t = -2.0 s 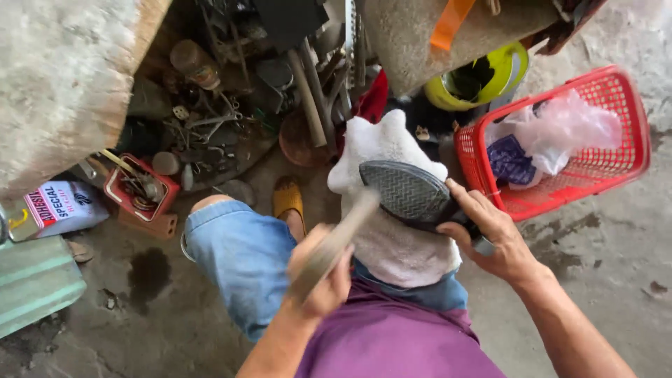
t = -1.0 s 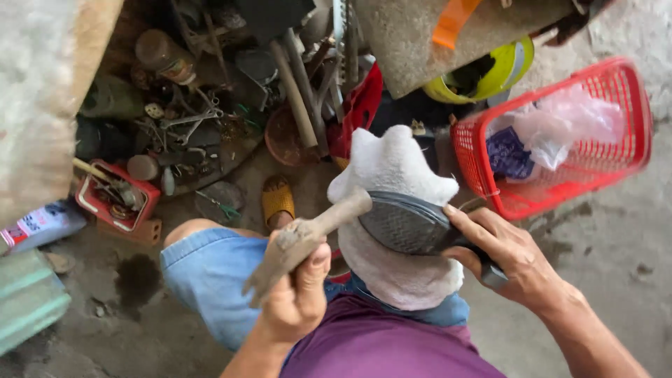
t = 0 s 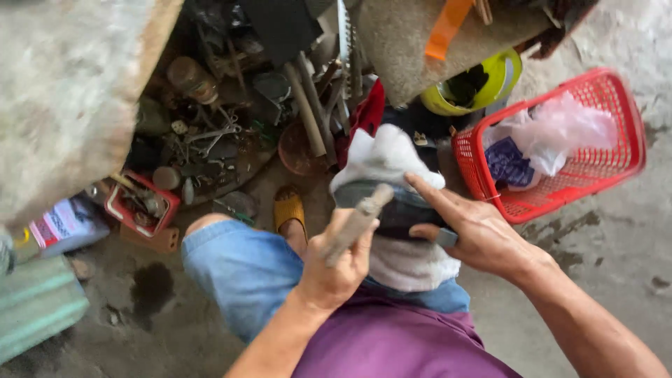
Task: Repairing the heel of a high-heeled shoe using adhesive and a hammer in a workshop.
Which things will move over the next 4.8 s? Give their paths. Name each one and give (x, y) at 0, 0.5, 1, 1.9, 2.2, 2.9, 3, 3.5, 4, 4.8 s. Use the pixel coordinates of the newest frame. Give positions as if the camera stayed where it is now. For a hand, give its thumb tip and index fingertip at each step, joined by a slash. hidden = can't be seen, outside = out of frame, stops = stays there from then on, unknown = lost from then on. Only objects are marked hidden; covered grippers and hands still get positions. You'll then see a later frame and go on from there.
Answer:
claw hammer with wooden handle: (357, 220) (366, 274) (326, 249) (315, 297) (302, 330) (302, 332) (293, 327) (274, 288) (267, 269) (251, 301)
black high-heeled shoe: (397, 213) (382, 202) (408, 214) (367, 289) (369, 301) (362, 292) (349, 286) (322, 255) (318, 248) (319, 273)
left hand: (370, 225)/(378, 201) (380, 274)/(363, 299) (345, 248)/(352, 240) (336, 309)/(319, 280) (326, 342)/(319, 315) (329, 334)/(315, 302) (317, 327)/(310, 302) (296, 282)/(295, 268) (300, 265)/(293, 254) (282, 300)/(285, 284)
right hand: (416, 235)/(409, 174) (419, 236)/(416, 172) (422, 248)/(448, 189) (371, 301)/(380, 241) (395, 311)/(375, 223) (347, 236)/(320, 231) (333, 235)/(315, 233) (313, 203)/(306, 216) (313, 207)/(298, 216) (311, 308)/(288, 244)

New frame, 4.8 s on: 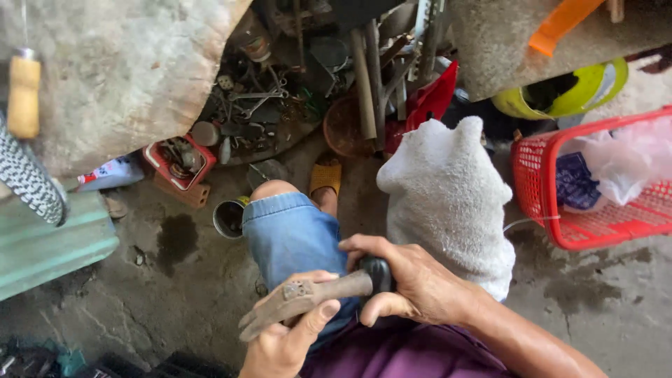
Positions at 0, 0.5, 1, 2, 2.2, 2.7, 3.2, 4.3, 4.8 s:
claw hammer with wooden handle: (298, 296) (294, 297) (305, 266) (332, 257) (333, 239) (338, 217) (326, 241) (346, 375) (349, 347)
black high-heeled shoe: (378, 283) (371, 289) (376, 279) (401, 253) (400, 251) (400, 250) (391, 254) (470, 294) (458, 279)
left hand: (332, 304)/(333, 283) (327, 307)/(331, 288) (334, 278)/(346, 260) (360, 274)/(359, 259) (358, 253)/(362, 232) (368, 228)/(371, 221) (354, 255)/(360, 239) outside/(395, 360) outside/(380, 300)
right hand: (367, 322)/(345, 243) (351, 312)/(340, 254) (353, 293)/(344, 244) (413, 225)/(379, 205) (408, 243)/(378, 202) (398, 241)/(375, 195) (381, 265)/(364, 198) (403, 340)/(428, 307) (372, 326)/(407, 257)

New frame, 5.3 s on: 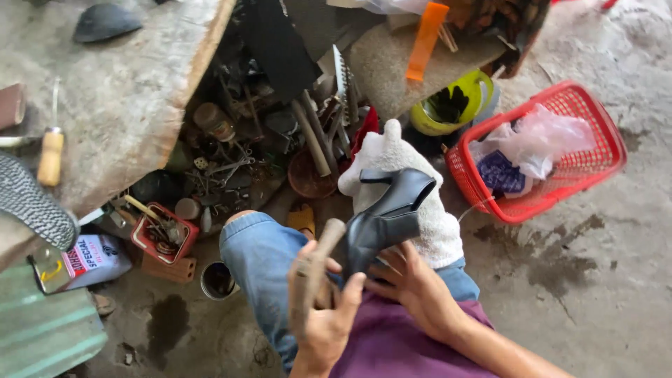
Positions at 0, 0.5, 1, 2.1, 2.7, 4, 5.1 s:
claw hammer with wooden handle: (313, 269) (329, 267) (311, 229) (297, 203) (293, 210) (309, 206) (312, 194)
black high-heeled shoe: (382, 218) (354, 163) (332, 147) (343, 144) (334, 132) (335, 146) (343, 145)
left hand: (358, 275)/(315, 246) (347, 268)/(338, 245) (326, 222)/(323, 213) (335, 232)/(329, 215) (322, 222)/(320, 206) (329, 190)/(323, 182) (329, 179)/(321, 172)
right hand: (408, 257)/(380, 231) (366, 143)/(323, 170) (332, 134)/(309, 161) (330, 146)/(318, 162) (332, 147)/(304, 156) (339, 143)/(310, 157) (342, 140)/(316, 161)

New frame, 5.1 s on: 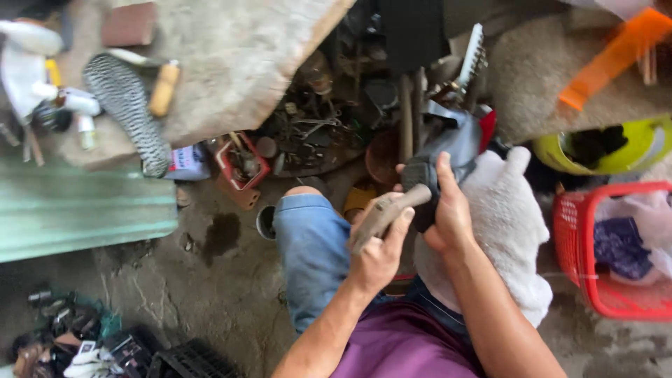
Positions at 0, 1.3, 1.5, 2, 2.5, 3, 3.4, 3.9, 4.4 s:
claw hammer with wooden handle: (385, 213) (349, 203) (353, 202) (366, 226) (324, 208) (221, 54) (210, 71) stops
black high-heeled shoe: (441, 163) (427, 159) (427, 155) (444, 158) (420, 171) (441, 162) (451, 193) (431, 270) (439, 284)
left hand: (411, 206)/(405, 195) (369, 209)/(372, 197) (394, 218)/(379, 201) (383, 228)/(394, 226) (341, 213)/(338, 194) (221, 77)/(214, 40) (423, 284)/(381, 192) (403, 314)/(392, 246) (426, 339)/(414, 271)
right hand: (443, 158)/(403, 167) (405, 192)/(400, 182) (403, 194)/(400, 183) (420, 185)/(397, 178) (408, 191)/(382, 186) (455, 174)/(415, 167) (462, 229)/(394, 189) (473, 306)/(463, 271) (475, 305)/(463, 301)

